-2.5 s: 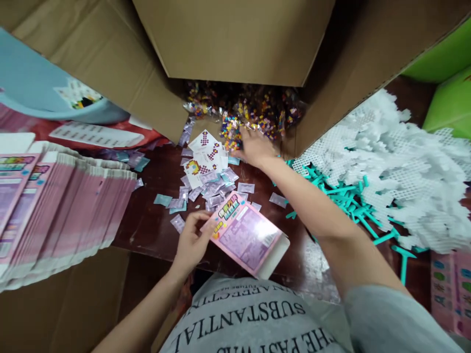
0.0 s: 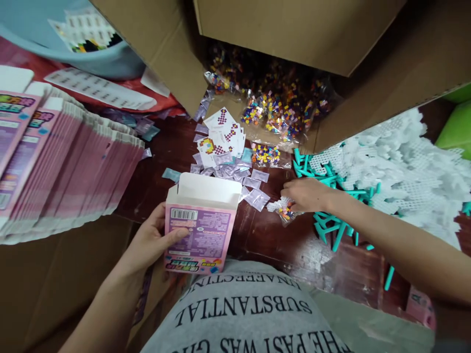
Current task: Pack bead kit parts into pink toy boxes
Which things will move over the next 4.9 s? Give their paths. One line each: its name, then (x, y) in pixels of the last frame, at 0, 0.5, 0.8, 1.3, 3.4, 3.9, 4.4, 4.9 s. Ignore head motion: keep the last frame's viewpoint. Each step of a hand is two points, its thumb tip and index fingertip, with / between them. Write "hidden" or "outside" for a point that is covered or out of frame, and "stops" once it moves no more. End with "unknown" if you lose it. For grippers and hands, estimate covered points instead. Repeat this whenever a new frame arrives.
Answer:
pink toy box: (199, 229) (217, 242) (214, 229) (214, 229) hidden (198, 220) (247, 202) (265, 210)
bag of colorful beads: (286, 210) (208, 147) (223, 102) (244, 125) hidden (196, 221) hidden hidden
white pattern card: (211, 148) (209, 146) (208, 145) (209, 132) hidden hidden hidden (268, 195)
white plastic pegboard: (276, 205) (199, 137) (220, 84) (240, 105) hidden hidden hidden hidden
teal T-shaped tool: hidden hidden hidden hidden hidden (291, 187) (411, 208) (304, 205)
small purple packet: hidden hidden hidden hidden (284, 207) (284, 207) (357, 197) (326, 188)
left hand: (187, 230)/(182, 213) (198, 249)/(201, 220) (209, 158)/(200, 139) (207, 131)/(207, 137) unknown
right hand: (294, 207)/(289, 202) (217, 149)/(217, 141) (224, 111)/(233, 105) (240, 130)/(249, 121) (339, 203)/(331, 191) (297, 194)/(291, 187) (327, 201)/(329, 196) (301, 195)/(287, 183)

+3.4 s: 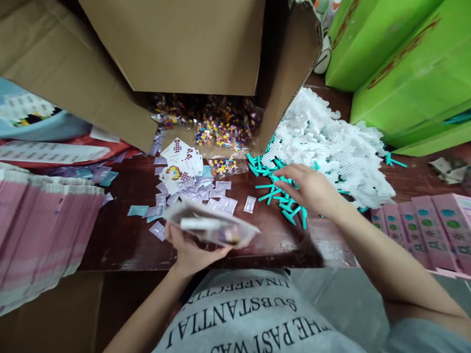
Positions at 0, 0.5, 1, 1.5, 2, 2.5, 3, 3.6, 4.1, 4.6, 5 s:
pink toy box: hidden (160, 238) (201, 207) (217, 207) (218, 205) (217, 207) (217, 207) (217, 209) (215, 219) (208, 220) (217, 215)
teal T-shaped tool: hidden (249, 185) (279, 165) (230, 189) (235, 173) (220, 197) (228, 189) (231, 196) (242, 239) (225, 215) (208, 194)
small purple packet: (249, 204) (249, 204) (258, 170) (239, 172) (222, 173) hidden hidden hidden hidden hidden (192, 190)
right hand: (275, 183)/(271, 176) (254, 189)/(251, 185) (246, 181)/(244, 177) (228, 183)/(213, 177) (222, 177)/(220, 168) (219, 179)/(218, 185) (227, 172)/(230, 177) (229, 181)/(224, 185) (239, 216)/(222, 215) (217, 214)/(221, 206) (207, 199)/(194, 197)

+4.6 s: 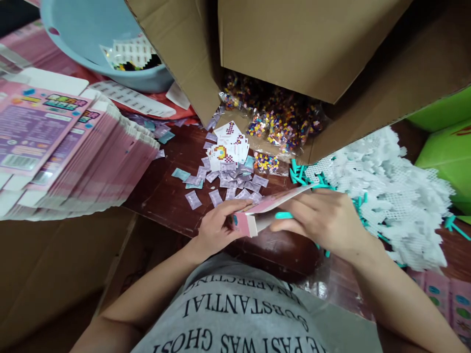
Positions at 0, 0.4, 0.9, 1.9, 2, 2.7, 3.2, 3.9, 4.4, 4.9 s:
pink toy box: (263, 214) (264, 210) (264, 216) (260, 237) (260, 238) (274, 241) hidden hidden hidden hidden
pink toy box: (31, 132) (31, 132) (31, 132) (31, 132) (31, 132) hidden hidden (258, 209) (262, 226) (270, 230)
teal T-shaped tool: (284, 216) (308, 196) hidden hidden hidden hidden hidden hidden hidden hidden
left hand: (253, 230)/(246, 203) (253, 229)/(241, 204) (250, 237)/(239, 209) (247, 205)/(248, 196) (249, 207)/(249, 206) unknown
right hand: (280, 212)/(280, 205) (305, 200)/(289, 192) (286, 218)/(281, 213) (285, 219)/(281, 205) (283, 220)/(278, 213) (299, 226)/(295, 224) outside/(470, 241) (262, 194)/(263, 186) (285, 211)/(284, 196) (290, 204)/(286, 204)

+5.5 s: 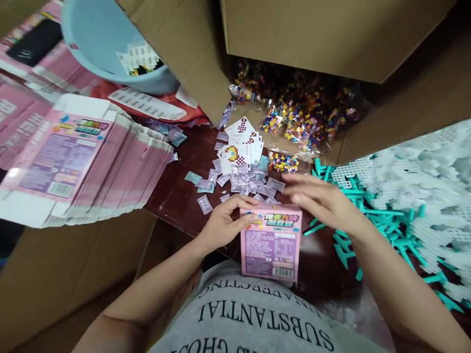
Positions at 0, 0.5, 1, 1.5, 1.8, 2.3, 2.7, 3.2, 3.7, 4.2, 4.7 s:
pink toy box: (270, 243) (244, 225) (237, 226) (236, 229) (233, 235) (235, 228) (257, 222) (282, 247) (285, 232) (281, 211) (199, 195)
bag of colorful beads: (284, 162) (284, 162) (284, 162) (279, 166) (385, 165) (362, 161) (384, 169) (365, 195) (318, 216) (291, 196) hidden
white pattern card: (235, 156) (233, 149) (292, 166) (295, 182) (380, 192) (351, 179) (368, 189) (344, 224) (329, 233) hidden hidden
white plastic pegboard: hidden hidden hidden hidden hidden hidden (353, 177) (412, 192) (332, 182) hidden hidden
left hand: (256, 215)/(253, 210) (218, 201)/(215, 199) (211, 212)/(207, 201) (242, 227)/(272, 214) (219, 239)/(254, 211) (232, 222)/(253, 207) (253, 230)/(252, 201) (282, 248)/(279, 224) (278, 240)/(271, 213) (267, 223)/(256, 198) (190, 214)/(173, 195)
right hand: (286, 196)/(276, 189) (239, 145)/(243, 148) (291, 160)/(291, 148) (282, 182)/(283, 162) (367, 169)/(369, 174) (358, 163)/(376, 162) (377, 171)/(388, 166) (342, 207)/(359, 194) (350, 225)/(353, 211) (358, 218)/(369, 196) (315, 207)/(309, 206)

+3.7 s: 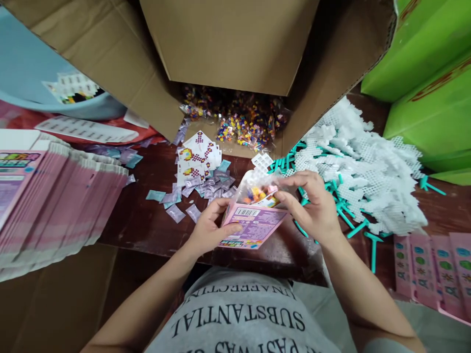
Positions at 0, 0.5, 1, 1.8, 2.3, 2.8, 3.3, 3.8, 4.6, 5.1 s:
pink toy box: (252, 221) (244, 202) (161, 205) (230, 222) (237, 216) (246, 229) (248, 225) (255, 223) (267, 254) (259, 230)
bag of colorful beads: (261, 193) (245, 183) hidden hidden hidden hidden hidden hidden hidden hidden
teal T-shaped tool: hidden hidden (270, 196) (273, 255) (258, 217) (254, 208) (236, 203) (266, 210) (263, 231) (267, 207)
left hand: (242, 225)/(234, 205) (229, 213)/(218, 196) (152, 223)/(131, 210) (213, 242)/(197, 220) (231, 237)/(220, 216) (235, 243)/(228, 222) (241, 235)/(233, 214) (247, 233)/(237, 217) (257, 253)/(253, 229) (248, 237)/(239, 214)
right hand: (279, 192)/(280, 182) (284, 186)/(287, 169) (274, 195)/(270, 195) (269, 217)/(262, 216) (230, 220)/(239, 206) (236, 224)/(238, 221) (252, 206)/(248, 196) (264, 185)/(259, 178) (265, 221)/(263, 230) (284, 204)/(279, 209)

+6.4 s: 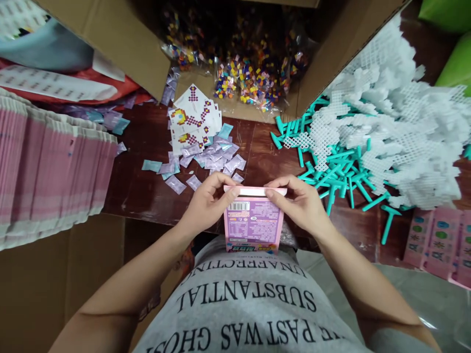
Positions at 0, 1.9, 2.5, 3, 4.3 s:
pink toy box: hidden (222, 197) (256, 195) (264, 206) (252, 196)
right hand: (267, 194)/(268, 191) (248, 195)/(232, 172) (279, 178)/(288, 147) (291, 181)/(291, 165) (315, 150)/(340, 104)

